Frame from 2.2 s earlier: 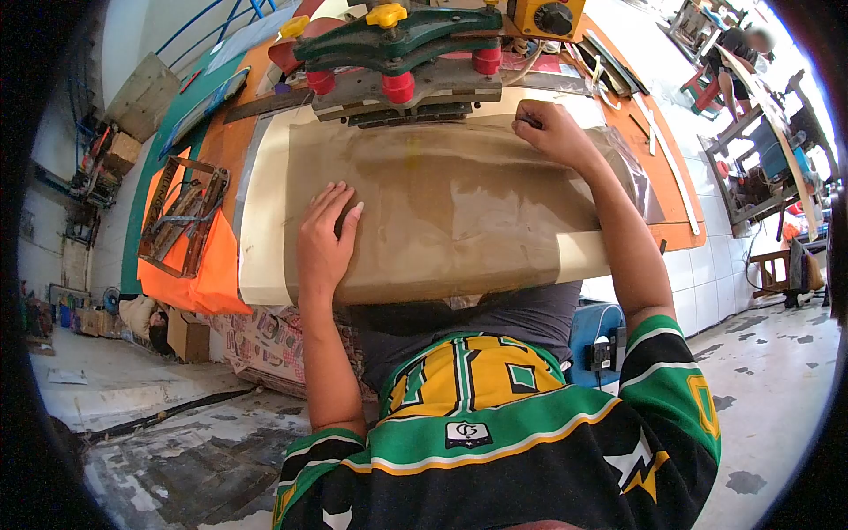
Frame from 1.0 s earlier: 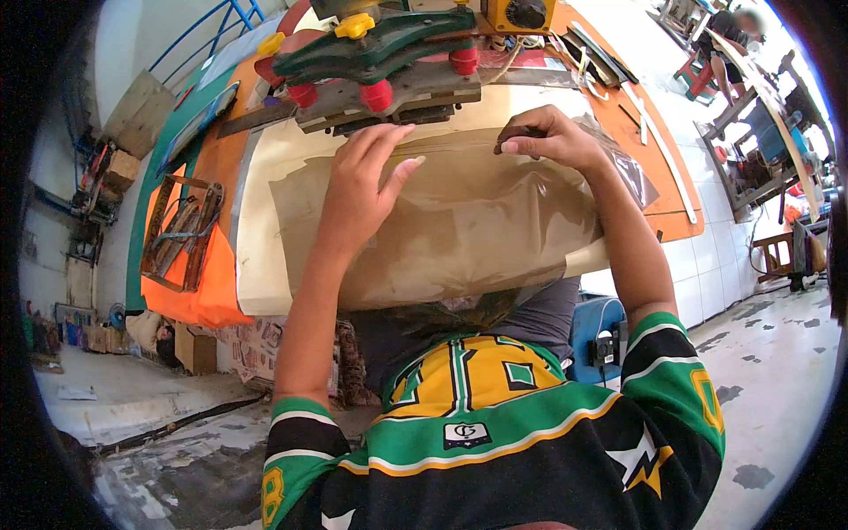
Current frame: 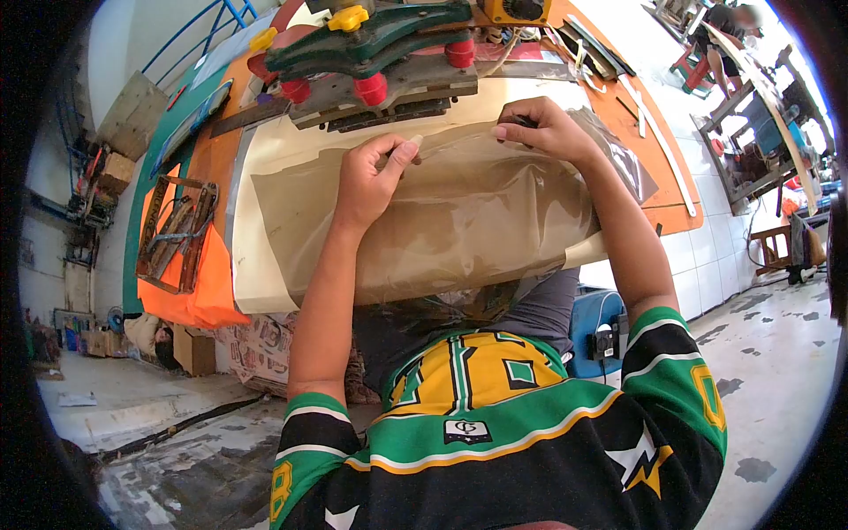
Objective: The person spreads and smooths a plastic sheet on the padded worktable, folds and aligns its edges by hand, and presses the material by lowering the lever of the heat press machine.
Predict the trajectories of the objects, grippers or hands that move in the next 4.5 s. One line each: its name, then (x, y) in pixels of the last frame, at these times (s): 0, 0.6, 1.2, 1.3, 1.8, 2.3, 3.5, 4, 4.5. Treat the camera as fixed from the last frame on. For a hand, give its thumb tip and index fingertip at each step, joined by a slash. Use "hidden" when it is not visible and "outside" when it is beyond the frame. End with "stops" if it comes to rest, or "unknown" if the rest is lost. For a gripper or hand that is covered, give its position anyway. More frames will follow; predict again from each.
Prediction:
left hand: (415, 143)/(411, 158) (413, 141)/(404, 148) (345, 128)/(346, 147) (356, 132)/(355, 146) (379, 141)/(367, 143) (373, 135)/(368, 139) (388, 151)/(389, 170) (363, 126)/(369, 146) (304, 123)/(313, 158)
right hand: (495, 133)/(505, 139) (494, 131)/(505, 138) (498, 128)/(507, 129) (498, 127)/(508, 129) (499, 124)/(511, 129) (498, 126)/(507, 129) (497, 119)/(507, 122) stops

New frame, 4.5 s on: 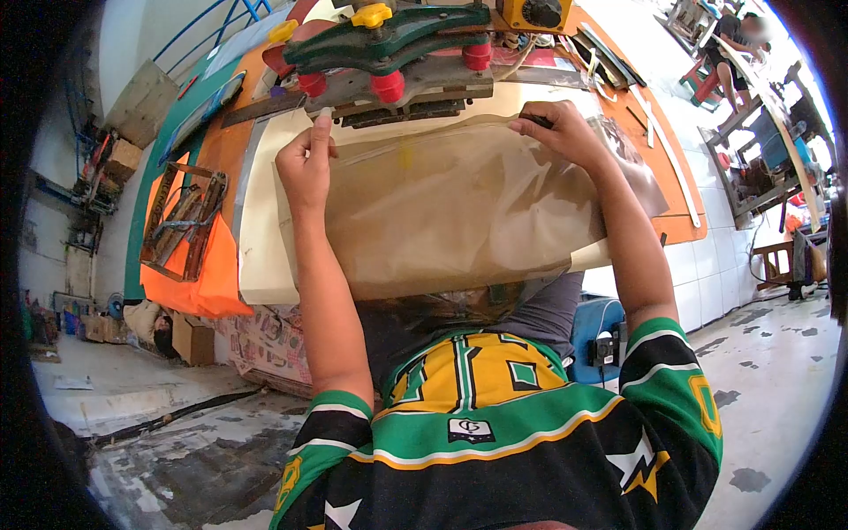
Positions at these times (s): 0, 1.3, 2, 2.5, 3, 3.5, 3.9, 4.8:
translucent brown plastic sheet: (450, 208) (439, 218) (443, 217) (459, 221) stops
left hand: (320, 117)/(327, 153) (334, 114)/(343, 141) (371, 124)/(357, 145) (364, 143)/(353, 160) (376, 154)/(363, 170) (378, 155)/(366, 169) (359, 100)/(344, 111) (327, 17)/(315, 41)
right hand: (513, 124)/(522, 125) (502, 130)/(499, 115) (456, 67)/(469, 63) (435, 197)/(454, 187) stops

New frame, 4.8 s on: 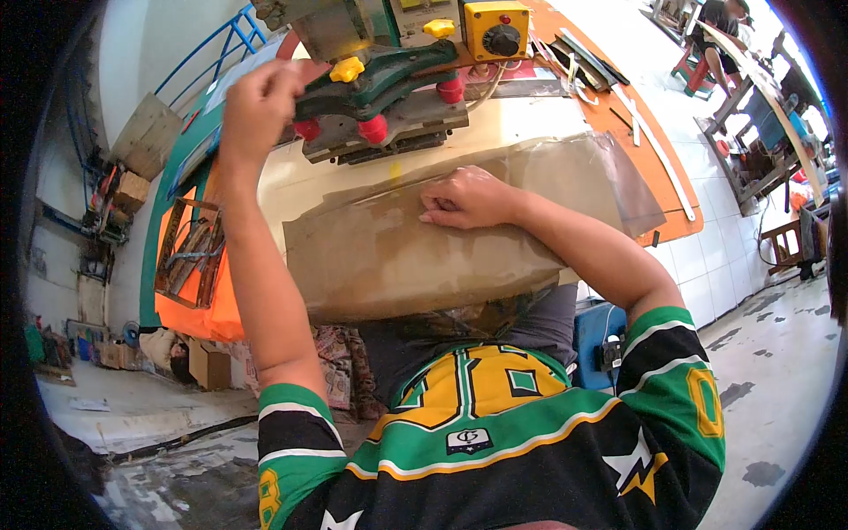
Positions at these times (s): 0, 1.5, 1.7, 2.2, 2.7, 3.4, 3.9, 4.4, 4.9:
left hand: (302, 62)/(295, 84) (325, 53)/(328, 33) (325, 53)/(330, 31) (327, 53)/(333, 29) (324, 47)/(332, 30) (322, 44)/(329, 27) (320, 42)/(327, 26) (316, 37)/(323, 22) (314, 30)/(318, 18)

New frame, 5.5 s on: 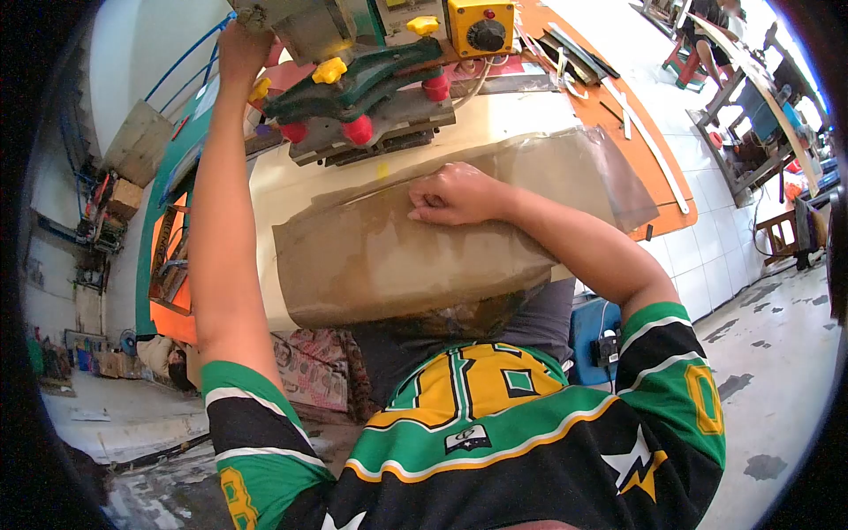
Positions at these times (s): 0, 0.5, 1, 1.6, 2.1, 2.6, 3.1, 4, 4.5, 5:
left hand: (271, 25)/(265, 28) (308, 36)/(302, 53) (362, 52)/(326, 60) (342, 66)/(319, 71) (315, 78)/(312, 77) (326, 74)/(322, 75) (314, 75)/(313, 80) (324, 74)/(316, 81) (342, 69)/(323, 75) (340, 70)/(321, 78)

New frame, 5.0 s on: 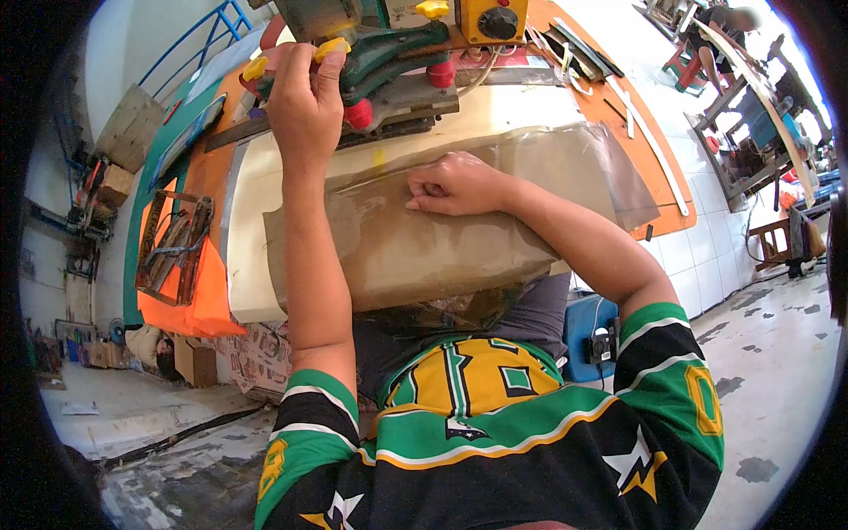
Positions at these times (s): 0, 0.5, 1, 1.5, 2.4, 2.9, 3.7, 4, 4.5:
translucent brown plastic sheet: (436, 225) (437, 226) (432, 228) (430, 226) (432, 225) (433, 225) (433, 226) (429, 229) (413, 224)
left hand: (344, 49)/(323, 57) (343, 175)/(338, 168) (375, 225)/(359, 188) (369, 223)/(353, 185) (406, 176)/(389, 168) (428, 161)/(418, 158) (419, 170)/(411, 157) (405, 230)/(385, 184) (372, 223)/(353, 177)
right hand: (412, 207)/(429, 195) (419, 177)/(423, 169) (437, 163)/(431, 155) (483, 158)/(474, 143) (478, 162)/(478, 150) (478, 162)/(477, 151) (476, 165)/(476, 153) (477, 171)/(472, 155) (478, 200)/(467, 164)

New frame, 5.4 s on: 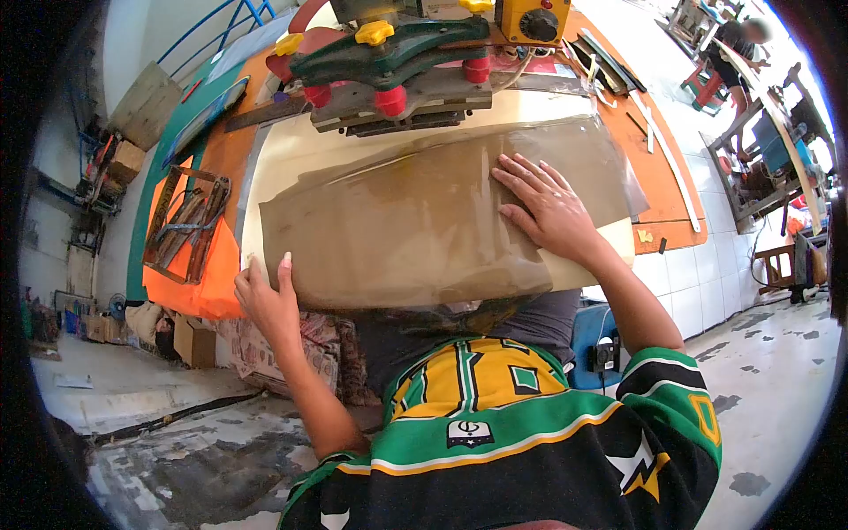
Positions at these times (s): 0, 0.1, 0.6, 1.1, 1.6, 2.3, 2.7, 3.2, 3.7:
translucent brown plastic sheet: (437, 219) (435, 219) (433, 219) (424, 219) (424, 219) (411, 222) (407, 222) (396, 217) (394, 208)
left hand: (274, 256)/(248, 256) (281, 255)/(255, 259) (269, 240)/(257, 242) (250, 219)/(239, 203) (278, 290)/(248, 253) (228, 253)/(226, 228) (244, 239)/(244, 223) (231, 225)/(231, 212) (229, 219)/(229, 209)
right hand: (504, 209)/(500, 169) (504, 209)/(500, 169) (506, 209)/(503, 170) (498, 227)/(497, 180) unknown

